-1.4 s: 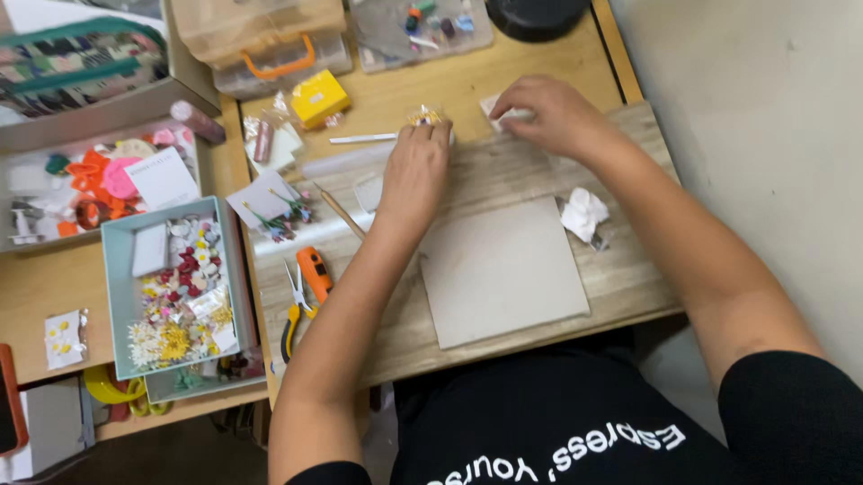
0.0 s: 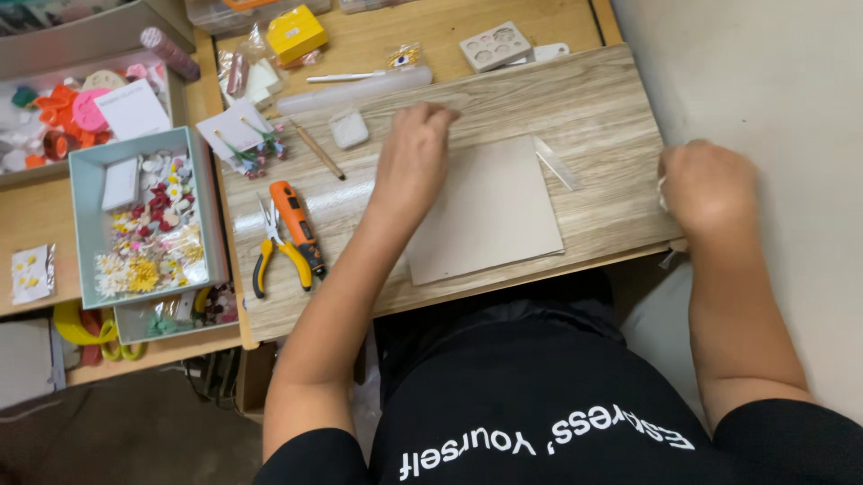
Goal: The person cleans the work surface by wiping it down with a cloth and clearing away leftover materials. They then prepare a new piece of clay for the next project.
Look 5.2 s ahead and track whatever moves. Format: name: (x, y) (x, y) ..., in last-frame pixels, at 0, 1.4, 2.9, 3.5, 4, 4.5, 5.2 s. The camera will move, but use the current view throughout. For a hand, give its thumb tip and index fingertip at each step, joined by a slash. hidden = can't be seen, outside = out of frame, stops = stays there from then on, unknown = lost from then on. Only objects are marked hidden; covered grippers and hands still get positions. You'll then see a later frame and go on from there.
crumpled white wipe: (662, 194) (440, 193) (565, 154) (542, 163) (540, 159) (537, 162) (524, 179)
small clear square container: (349, 129) (349, 129) (349, 129) (349, 129) (349, 129) (349, 129) (378, 142)
left hand: (436, 143)/(457, 121) (412, 303)/(418, 297) (370, 191)/(376, 187) (406, 154)/(413, 155) (382, 127)/(378, 135) (351, 127)/(317, 77) (381, 175)/(387, 147)
right hand: (679, 184)/(670, 184) (441, 219)/(439, 214) (571, 159)/(555, 158) (548, 173)/(534, 173) (550, 173)/(538, 173) (552, 172)/(537, 174) (533, 176)/(517, 178)

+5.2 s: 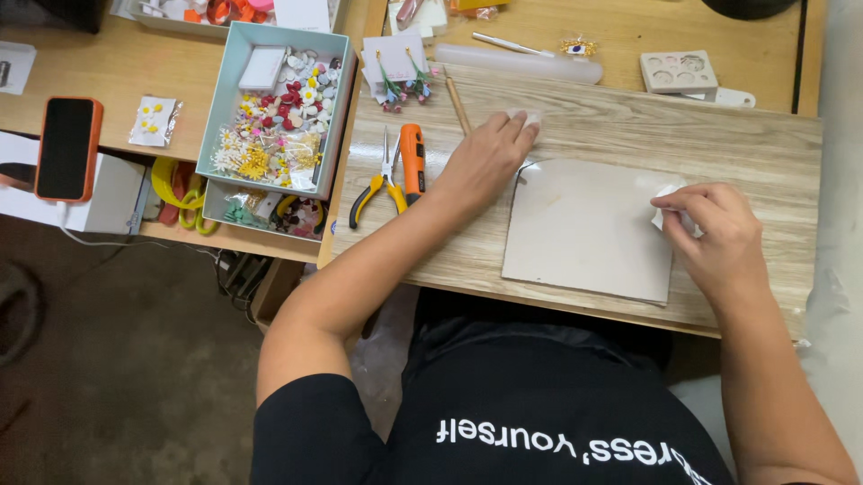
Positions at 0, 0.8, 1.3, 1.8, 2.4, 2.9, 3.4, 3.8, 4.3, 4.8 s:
crumpled white wipe: (667, 216) (674, 203) hidden hidden (564, 137) (567, 99) (596, 59) (621, 24) (742, 160) (753, 211)
small clear square container: (526, 121) (520, 121) (523, 120) (521, 123) (523, 127) (533, 99) (550, 24) (550, 34) (545, 26) (545, 26)
thin metal clay blade: (700, 204) (700, 204) (700, 204) (700, 204) (700, 204) (700, 204) (700, 204) (700, 204) (700, 204) (707, 187)
left hand: (514, 154)/(534, 129) (515, 155)/(533, 163) (526, 144)/(527, 156) (500, 176)/(531, 146) (492, 162)/(524, 129) (511, 130)/(523, 85) (544, 45)/(541, 12) (549, 68)/(555, 25) (547, 206)/(556, 179) (590, 205)/(603, 176)
right hand: (676, 216)/(660, 212) (674, 219)/(662, 214) (601, 196)/(594, 188) (565, 178)/(533, 149) (532, 163)/(527, 109) (542, 126)/(539, 86) (552, 42)/(557, 31) (596, 34)/(595, 6) (736, 178)/(714, 158) (715, 218)/(725, 208)

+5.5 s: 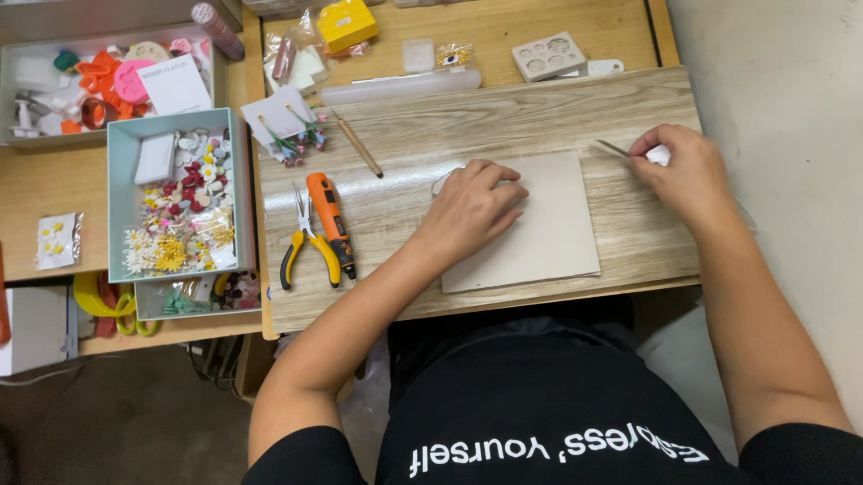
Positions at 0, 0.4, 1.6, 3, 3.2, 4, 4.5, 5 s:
crumpled white wipe: (658, 156) (543, 114) (405, 102) (497, 214) (576, 149) (611, 190) (584, 213) (601, 173)
glossy beige tile: (518, 221) (518, 221) (518, 221) (518, 221) (518, 221) (518, 221) (516, 216) (510, 185)
thin metal clay blade: (615, 150) (495, 113) (360, 119) (370, 118) stops
wooden-handled sculpting tool: (359, 144) (359, 144) (327, 138) (329, 152) stops
left hand: (519, 219)/(521, 201) (504, 230)/(503, 213) (388, 185)/(384, 172) (431, 192)/(440, 194) (431, 194)/(440, 196) (432, 207)/(438, 204) (455, 232)/(430, 185) (452, 164)/(450, 132)
right hand: (637, 170)/(638, 165) (524, 126)/(523, 121) (427, 122)/(402, 97) (514, 246)/(495, 243) (582, 172)/(569, 161) (626, 205)/(604, 190) (593, 214)/(587, 194) (615, 179)/(612, 156)

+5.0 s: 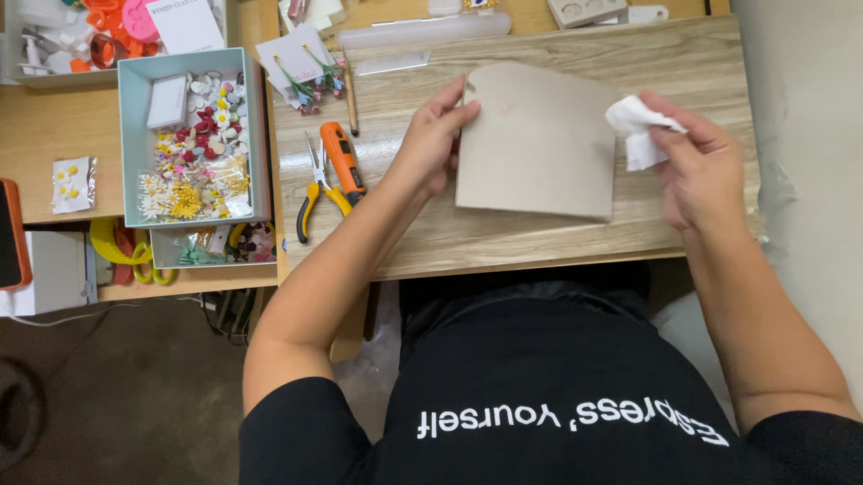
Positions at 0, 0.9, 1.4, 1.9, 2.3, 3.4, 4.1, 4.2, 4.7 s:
crumpled white wipe: (639, 129) (584, 182) (599, 139) (615, 95) (628, 58) hidden (710, 166) (631, 172) (719, 103)
glossy beige tile: (538, 141) (528, 52) (473, 77) (445, 64) (441, 79) (507, 100) (509, 109) (508, 118) (502, 151)
left hand: (479, 115)/(478, 80) (427, 35)/(423, 6) (365, 66)/(350, 50) (320, 55)/(325, 40) (325, 70)/(329, 52) (390, 76)/(393, 55) (402, 81)/(401, 62) (407, 91)/(404, 70) (413, 124)/(413, 102)
right hand: (655, 136)/(654, 110) (586, 221)/(579, 217) (477, 199)/(473, 188) (439, 181)/(434, 156) (645, 75)/(641, 62) (638, 136)/(626, 128) (709, 193)/(709, 173) (634, 207)/(621, 197) (726, 112)/(708, 104)

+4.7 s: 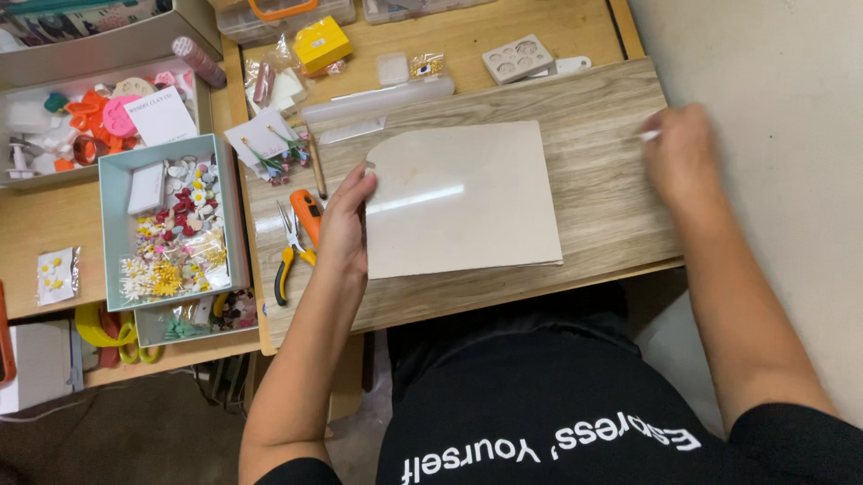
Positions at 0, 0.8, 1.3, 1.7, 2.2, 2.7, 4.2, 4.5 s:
crumpled white wipe: (650, 135) (645, 90) (608, 94) (615, 89) (619, 104) stops
glossy beige tile: (461, 199) (481, 221) (488, 223) (494, 219) (498, 220) (502, 220) (490, 221) (490, 221)
left hand: (374, 187)/(374, 166) (404, 205)/(405, 187) (419, 220)/(411, 194) (431, 225)/(407, 190) (465, 242)/(407, 187) (463, 238)/(418, 190) (461, 149)/(521, 133) (575, 249)/(584, 192)
right hand: (657, 142)/(641, 136) (651, 101)/(644, 85) (613, 115)/(604, 111) (614, 107)/(612, 101) (549, 179)/(555, 165) (549, 185)/(556, 163) (495, 257)/(472, 192) (574, 149)/(499, 133)

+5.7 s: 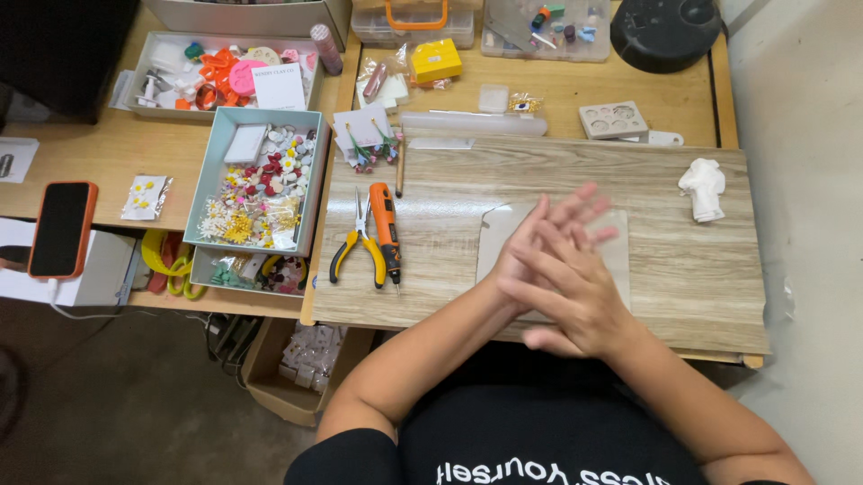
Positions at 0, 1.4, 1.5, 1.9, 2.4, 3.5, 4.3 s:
left hand: (542, 206)/(590, 190) (615, 301)/(644, 250) (617, 304)/(646, 257) (545, 207)/(605, 201) (607, 294)/(628, 260) (618, 295)/(643, 249) (544, 224)/(550, 199)
right hand: (527, 356)/(504, 294) (629, 293)/(623, 266) (652, 232)/(553, 215) (538, 344)/(529, 257) (656, 221)/(565, 207) (621, 246)/(559, 227) (601, 234)/(622, 207)

